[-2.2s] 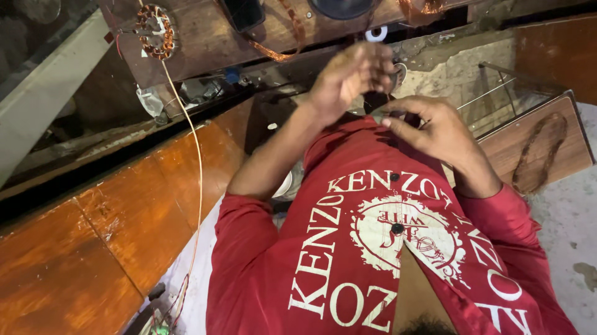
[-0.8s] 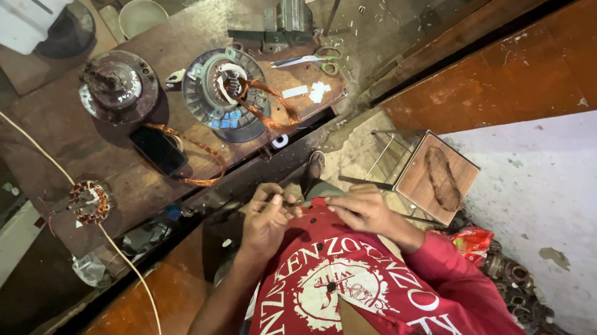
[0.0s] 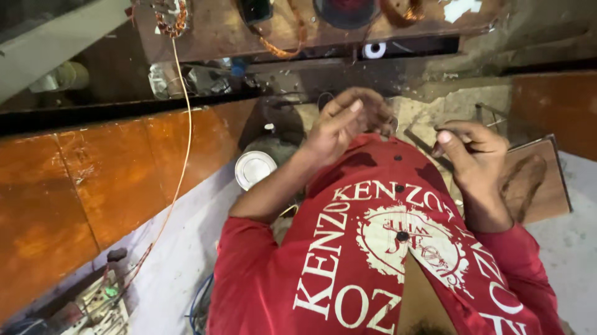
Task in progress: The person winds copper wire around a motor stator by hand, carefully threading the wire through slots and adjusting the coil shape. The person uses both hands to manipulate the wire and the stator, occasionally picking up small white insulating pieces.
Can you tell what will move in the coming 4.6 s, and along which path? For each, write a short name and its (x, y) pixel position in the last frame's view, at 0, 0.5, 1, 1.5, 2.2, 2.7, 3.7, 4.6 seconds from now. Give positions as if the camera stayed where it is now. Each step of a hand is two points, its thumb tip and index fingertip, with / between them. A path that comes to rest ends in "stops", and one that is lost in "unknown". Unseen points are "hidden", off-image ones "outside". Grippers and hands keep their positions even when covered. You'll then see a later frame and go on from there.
copper wire coil: (403, 12) (403, 12) (403, 12) (403, 12) (403, 12) (403, 12) (410, 25) (435, 12)
thin wire strand: (387, 123) (372, 114) (318, 101) (386, 137) (340, 127) (338, 136) (297, 104) hidden
left hand: (356, 102)/(377, 98) (342, 106)/(353, 105) (334, 112)/(345, 102) (377, 136)/(385, 127) (334, 174)/(339, 168) (340, 144)/(342, 139) (294, 111)/(297, 106) (209, 28)/(212, 22)
right hand: (445, 132)/(441, 128) (433, 113)/(425, 117) (432, 98)/(422, 97) (434, 88)/(415, 105) (383, 45)/(342, 57) (426, 37)/(420, 48) (434, 10)/(435, 1) (420, 46)/outside

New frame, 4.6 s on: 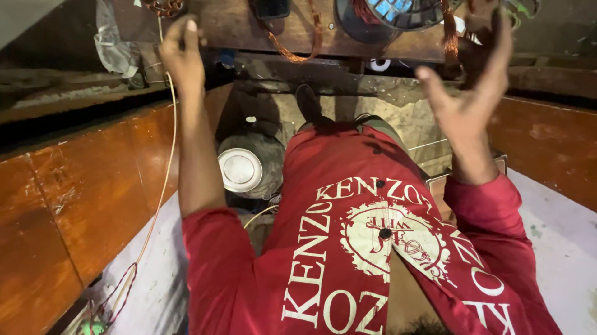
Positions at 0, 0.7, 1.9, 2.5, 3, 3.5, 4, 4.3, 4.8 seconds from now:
copper wire coil: (451, 39) (426, 28) (454, 54) (467, 53) (457, 49) (446, 51) (465, 69) (468, 72) (462, 59)
left hand: (193, 24)/(195, 18) (409, 98)/(400, 38) (454, 38)/(467, 28) (477, 38)/(460, 52) (468, 24)/(457, 43) (480, 14)/(463, 48) (473, 43)/(462, 72) (459, 60)/(465, 75) (450, 50)/(464, 23)
right hand: (431, 70)/(498, 29) (425, 72)/(462, 41) (460, 61)/(499, 36) (416, 95)/(469, 75) (423, 90)/(440, 83) (423, 91)/(445, 78) (486, 63)/(516, 32) (490, 61)/(521, 30) (471, 66)/(535, 26)

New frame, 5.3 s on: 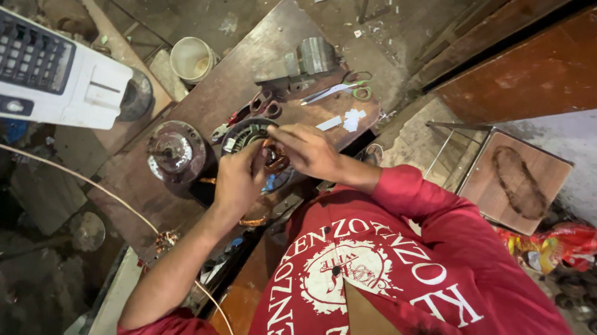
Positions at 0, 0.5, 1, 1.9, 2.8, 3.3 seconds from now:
motor stator with white slot insulation: (256, 143) (249, 146) (242, 147) (252, 154) (254, 152) (248, 150)
left hand: (264, 152)/(267, 139) (254, 157)/(264, 141) (257, 160)/(262, 144) (248, 152)/(258, 152) (257, 152)/(264, 152) (231, 151)/(238, 160)
right hand: (280, 153)/(270, 125) (272, 173)/(273, 137) (270, 174)/(273, 140) (280, 167)/(282, 134) (274, 152)/(271, 130) (269, 152)/(259, 136)

